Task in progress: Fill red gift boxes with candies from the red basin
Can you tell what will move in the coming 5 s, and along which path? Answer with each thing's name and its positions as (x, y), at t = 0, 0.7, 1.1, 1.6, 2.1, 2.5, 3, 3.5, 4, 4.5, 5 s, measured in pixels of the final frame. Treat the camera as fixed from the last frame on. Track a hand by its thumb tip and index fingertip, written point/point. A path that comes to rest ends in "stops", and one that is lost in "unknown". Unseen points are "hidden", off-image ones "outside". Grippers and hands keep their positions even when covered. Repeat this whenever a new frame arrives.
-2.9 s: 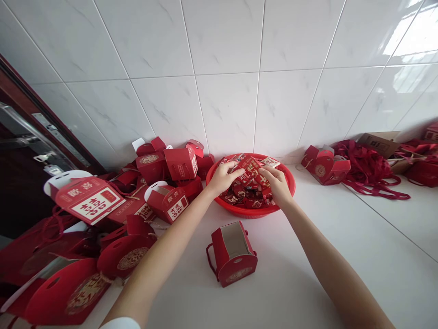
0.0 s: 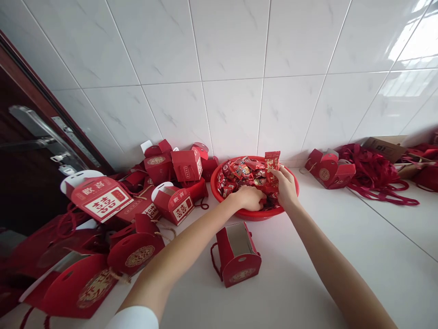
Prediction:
bunch of red wrapped candies: (272, 168) (273, 168) (275, 168) (278, 169) (280, 168) (282, 168) (268, 168) (268, 169) (273, 169) stops
left hand: (261, 205)/(260, 208) (258, 200)/(260, 203) (254, 179)/(254, 178) (252, 188)/(257, 186) (262, 196)/(263, 191) (262, 193)/(260, 191) (254, 172)/(253, 172) (246, 183)/(248, 183) (246, 203)/(249, 194) (242, 203)/(252, 192) (246, 197)/(250, 193)

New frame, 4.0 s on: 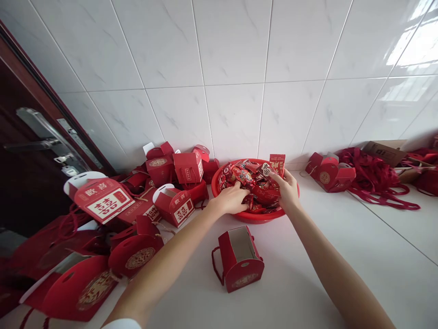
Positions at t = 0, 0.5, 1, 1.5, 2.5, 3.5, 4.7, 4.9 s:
bunch of red wrapped candies: (274, 172) (272, 171) (272, 171) (272, 171) (270, 171) (270, 171) (267, 172) (263, 173)
left hand: (246, 206)/(250, 197) (242, 206)/(253, 195) (247, 199)/(250, 195) (244, 177)/(243, 176) (242, 180)/(243, 177) (231, 190)/(240, 192) (242, 180)/(242, 173) (252, 180)/(259, 181)
right hand: (269, 171)/(271, 172) (268, 171)/(271, 172) (267, 172)/(271, 172) (267, 172)/(270, 171) (265, 175)/(268, 171) (266, 175)/(268, 172) (263, 177)/(264, 173) (261, 181)/(260, 175)

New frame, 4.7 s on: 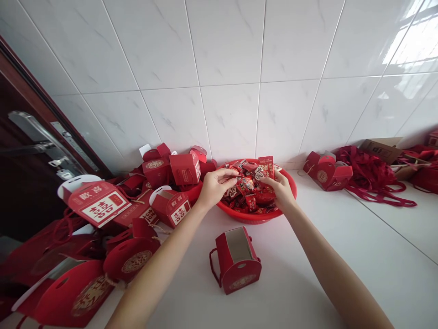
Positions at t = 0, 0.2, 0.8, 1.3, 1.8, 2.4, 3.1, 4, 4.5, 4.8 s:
bunch of red wrapped candies: (264, 172) (260, 173) (269, 170) (272, 170) (268, 171) (244, 199) (239, 218) (232, 218) (243, 213) (249, 196)
left hand: (239, 180)/(239, 174) (250, 180)/(257, 181) (241, 187)/(251, 188) (263, 211)/(266, 212) (248, 203)/(252, 201) (231, 237)/(243, 240) unknown
right hand: (260, 177)/(262, 173) (258, 181)/(257, 176) (264, 174)/(266, 170) (266, 173)/(270, 170) (262, 175)/(265, 170) (239, 212)/(238, 200) (237, 232)/(238, 225) (229, 235)/(237, 231) (241, 208)/(239, 209) (248, 190)/(252, 194)

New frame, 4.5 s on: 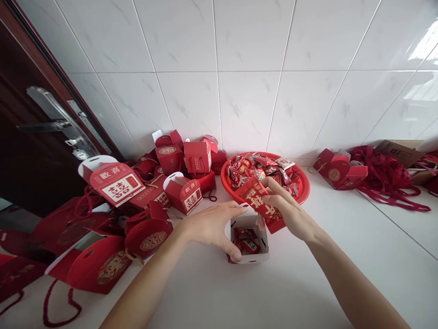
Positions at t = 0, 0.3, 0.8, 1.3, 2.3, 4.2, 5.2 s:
bunch of red wrapped candies: (262, 202) (270, 186) (263, 187) (249, 187) (239, 206) (252, 221) (246, 236)
left hand: (242, 264)/(249, 210) (244, 247)/(253, 212) (250, 202)/(253, 208) (230, 193)/(227, 204) (238, 181)/(234, 195) (233, 250)/(243, 218) (235, 258)/(247, 217)
right hand: (260, 197)/(258, 199) (270, 180)/(273, 184) (268, 181)/(268, 177) (270, 187)/(276, 167) (241, 224)/(235, 198) (265, 218)/(270, 224) (262, 229)/(253, 235)

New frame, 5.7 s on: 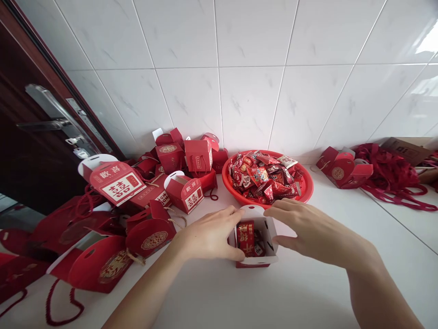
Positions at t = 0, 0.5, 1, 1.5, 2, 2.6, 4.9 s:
red gift box with red cord handles: (253, 241) (250, 247) (255, 251) (256, 249) (256, 248) (273, 256) hidden
left hand: (243, 259)/(252, 211) (245, 251)/(256, 212) (258, 240)/(253, 214) (259, 242)/(252, 237) (255, 241)/(257, 228) (292, 198)/(288, 180) (290, 274)/(272, 276)
right hand: (274, 236)/(261, 223) (262, 259)/(252, 232) (266, 250)/(263, 237) (266, 235)/(261, 214) (279, 223)/(273, 217) (271, 211)/(283, 216) unknown

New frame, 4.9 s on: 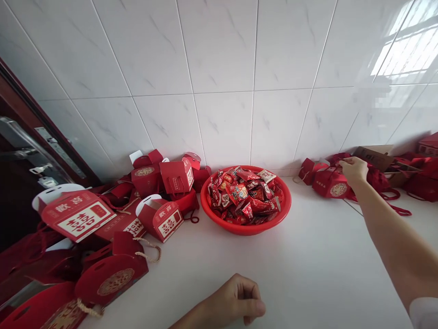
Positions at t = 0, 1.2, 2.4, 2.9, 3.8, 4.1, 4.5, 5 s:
red gift box with tan rope handles: (114, 271) (114, 271) (114, 271) (132, 268) (228, 264) (231, 273) (236, 280) (234, 276)
left hand: (269, 311)/(253, 314) (270, 312)/(254, 313) (84, 266)/(91, 260) (127, 273)/(126, 255) (219, 242)/(231, 223) (217, 245)/(230, 254) (232, 244)/(222, 264) (205, 303)/(218, 253)

